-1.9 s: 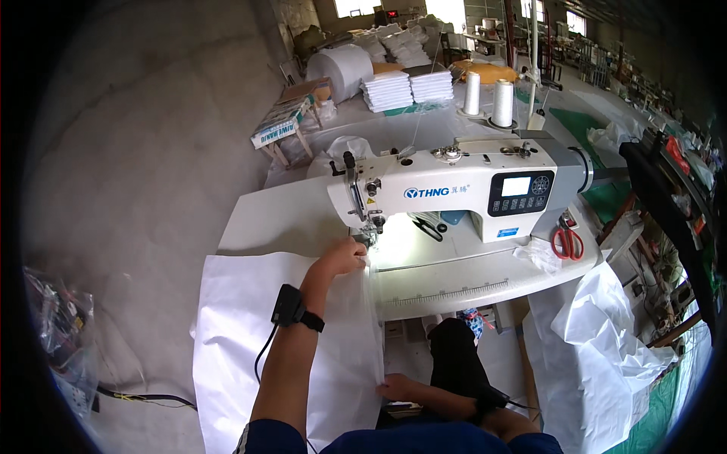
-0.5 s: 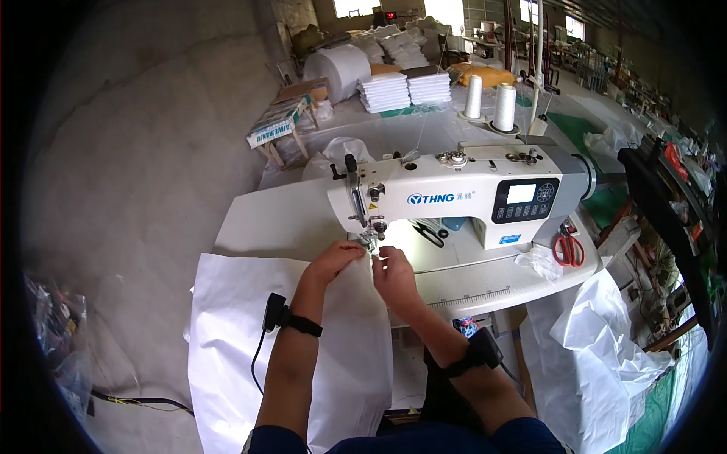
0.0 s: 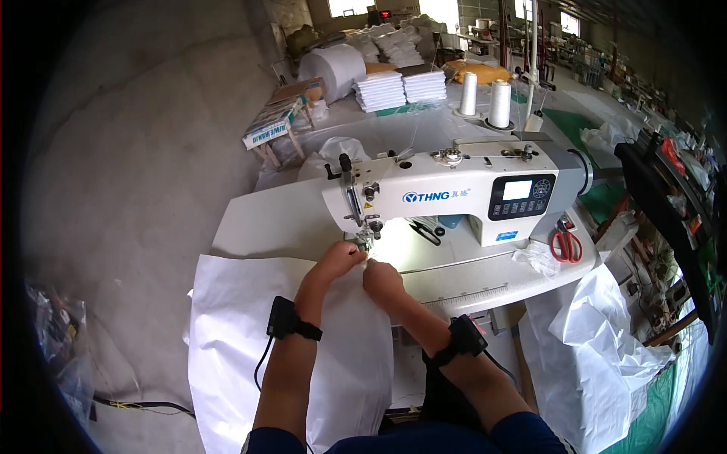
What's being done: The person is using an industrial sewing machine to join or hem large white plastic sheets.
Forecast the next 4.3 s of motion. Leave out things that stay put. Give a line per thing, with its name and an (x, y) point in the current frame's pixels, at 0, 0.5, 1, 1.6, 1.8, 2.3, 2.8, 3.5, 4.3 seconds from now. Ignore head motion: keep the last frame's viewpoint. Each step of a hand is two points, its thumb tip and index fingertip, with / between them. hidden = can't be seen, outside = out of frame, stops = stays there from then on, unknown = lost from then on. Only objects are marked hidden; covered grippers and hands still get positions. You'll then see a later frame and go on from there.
left hand: (366, 254)/(361, 259) (369, 253)/(364, 257) (372, 272)/(372, 259) (366, 266)/(371, 254) (364, 268)/(369, 258) (365, 284)/(371, 276) (367, 274)/(371, 266) (379, 277)/(376, 263) (376, 273)/(375, 260)
right hand: (371, 271)/(372, 269) (374, 285)/(375, 276) (375, 291)/(377, 279) (372, 285)/(373, 284) (372, 285)/(373, 281) (373, 330)/(376, 321) (377, 287)/(380, 279) (389, 271)/(387, 264) (387, 220)/(382, 230)

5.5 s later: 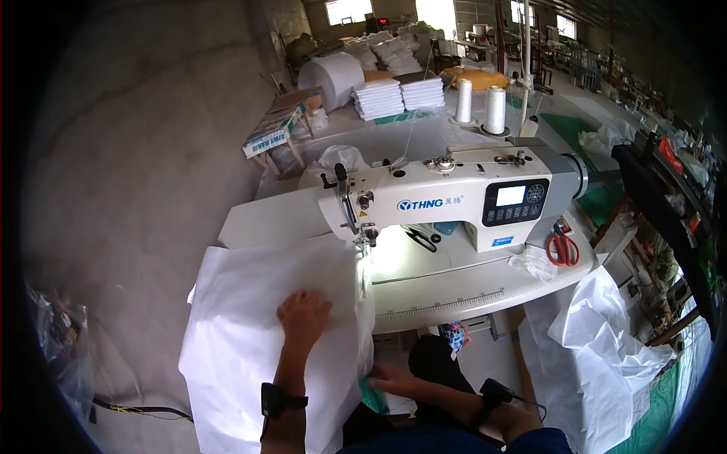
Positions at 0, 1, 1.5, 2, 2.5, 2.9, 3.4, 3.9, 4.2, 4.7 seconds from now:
large white plastic sheet: (273, 335) (267, 344) (268, 348) (267, 347) (271, 365) (277, 366) (274, 371) (278, 369) (278, 366) (280, 378)
left hand: (329, 305)/(320, 291) (292, 317)/(289, 302) (322, 406)/(316, 403) (340, 407)/(334, 407) (335, 436)/(328, 435) (330, 439)/(329, 437) (350, 450)/(348, 447) (299, 408)/(294, 403) (291, 397)/(292, 395) (366, 432)/(363, 429)
right hand: (366, 385)/(361, 368) (311, 410)/(318, 401) (337, 453)/(334, 450) (343, 360)/(341, 355) (344, 425)/(340, 420) (375, 404)/(369, 400) (374, 409)/(375, 407) (379, 420)/(379, 417) (371, 426)/(373, 423) (370, 441)/(371, 435)

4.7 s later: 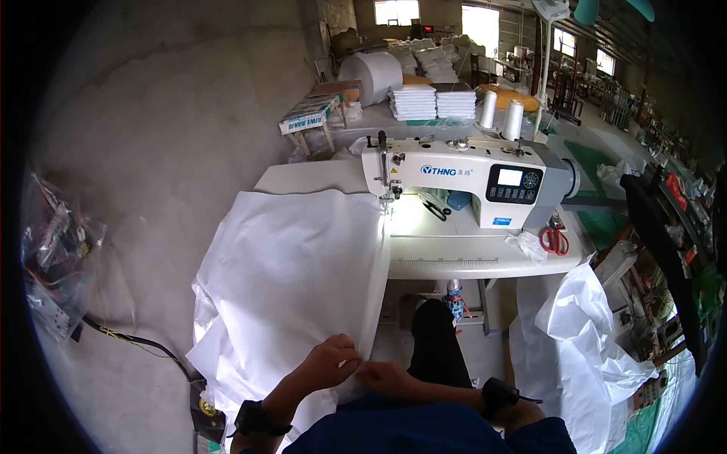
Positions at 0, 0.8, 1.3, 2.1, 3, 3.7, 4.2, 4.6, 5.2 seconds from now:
large white plastic sheet: (293, 297) (290, 286) (294, 283) (292, 262) (303, 238) (297, 235) (292, 264) (292, 268) (287, 268)
left hand: (359, 360)/(357, 359) (360, 363)/(354, 363) (375, 356)/(368, 358) (373, 305)/(369, 308) (308, 224)/(303, 213) (306, 253)/(298, 236) (301, 234)/(297, 237) (326, 301)/(319, 302) (327, 312)/(323, 314)
right hand: (359, 378)/(360, 376) (340, 343)/(336, 339) (385, 266)/(391, 254) (379, 277)/(386, 261) (387, 229)/(388, 232) (325, 305)/(326, 301) (371, 352)/(367, 364) (345, 325)/(355, 330) (319, 354)/(326, 356)

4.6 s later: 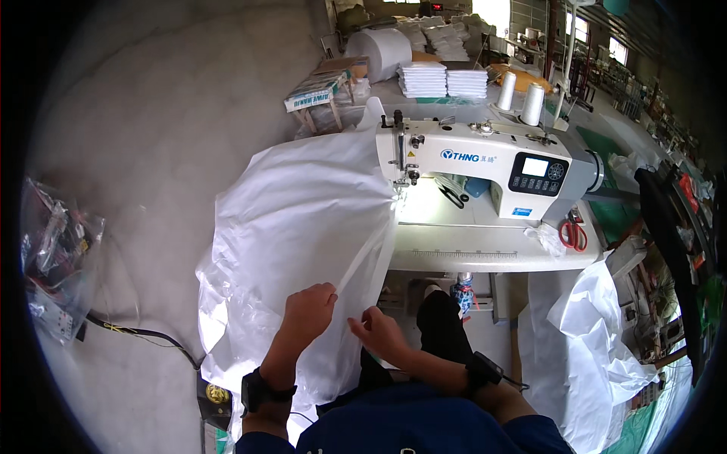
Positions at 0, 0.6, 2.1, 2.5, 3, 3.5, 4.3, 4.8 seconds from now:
large white plastic sheet: (301, 259) (295, 260) (295, 264) (297, 263) (299, 255) (305, 244) (306, 227) (301, 234)
left hand: (338, 295)/(330, 296) (338, 306)/(334, 307) (358, 324)/(353, 321) (369, 331)/(363, 331) (387, 343)/(382, 344) (392, 313)/(385, 314) (328, 251)/(311, 230) (330, 227)/(332, 208)
right hand: (356, 319)/(366, 324) (330, 352)/(336, 353) (350, 360)/(358, 362) (354, 374)/(358, 374) (394, 240)/(401, 229) (398, 261)/(405, 241) (396, 266)/(402, 244) (402, 228)/(405, 225)

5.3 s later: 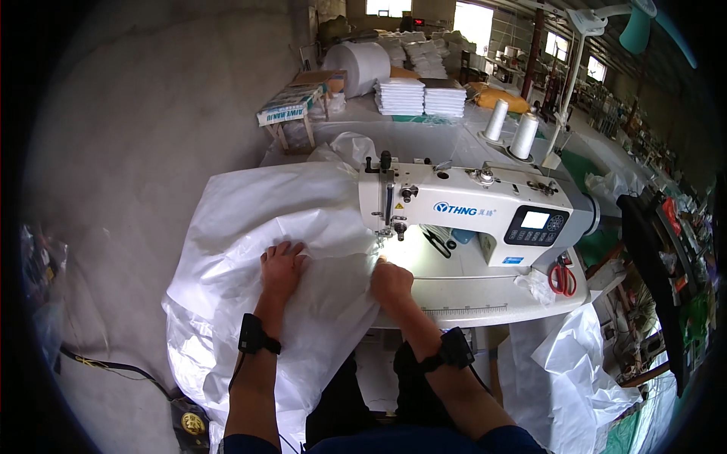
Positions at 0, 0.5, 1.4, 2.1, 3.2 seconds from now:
large white plastic sheet: (270, 289) (273, 288) (241, 300) (265, 319) (261, 253)
left hand: (301, 258)/(301, 245) (260, 267)/(262, 262) (247, 433)/(245, 428) (293, 300)/(277, 283) (289, 253)/(286, 230)
right hand: (381, 268)/(383, 265) (380, 267)/(382, 258) (363, 292)/(354, 296) (341, 359)/(333, 363) (272, 335)/(261, 315)

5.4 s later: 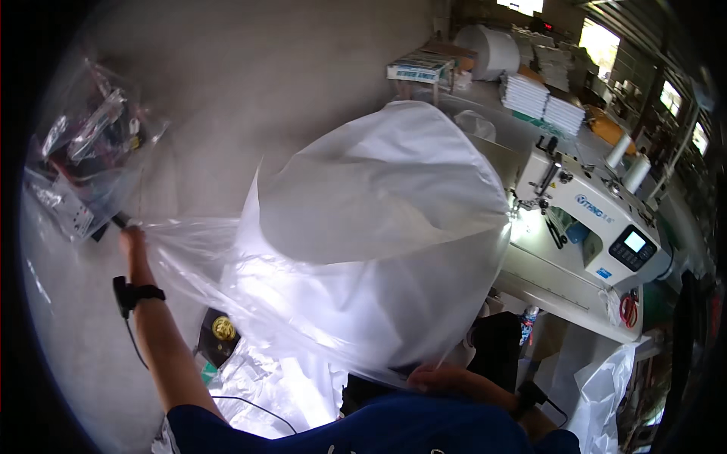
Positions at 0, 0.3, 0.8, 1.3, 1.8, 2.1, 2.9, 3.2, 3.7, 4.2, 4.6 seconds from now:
large white plastic sheet: (369, 250) (385, 243) (394, 229) (400, 235) (396, 236) (405, 237) (407, 243) (403, 241) (397, 237) (397, 241) (407, 245)
left hand: (137, 233)/(138, 233) (170, 185)/(162, 167) (391, 204)/(382, 189) (439, 320)/(434, 316) (418, 294)/(425, 274) (376, 248)/(391, 239) (450, 341)/(436, 340) (470, 355)/(460, 352) (462, 356)/(451, 354) (464, 340)/(458, 340) (479, 344)/(473, 345)
right hand: (415, 382)/(408, 378) (413, 363)/(418, 367) (413, 356)/(404, 353) (444, 331)/(434, 331) (441, 333)/(430, 338) (438, 332)/(426, 337) (490, 275)/(489, 278) (500, 223)/(506, 228) (495, 233)/(496, 230) (493, 258)/(502, 250) (424, 332)/(423, 318)

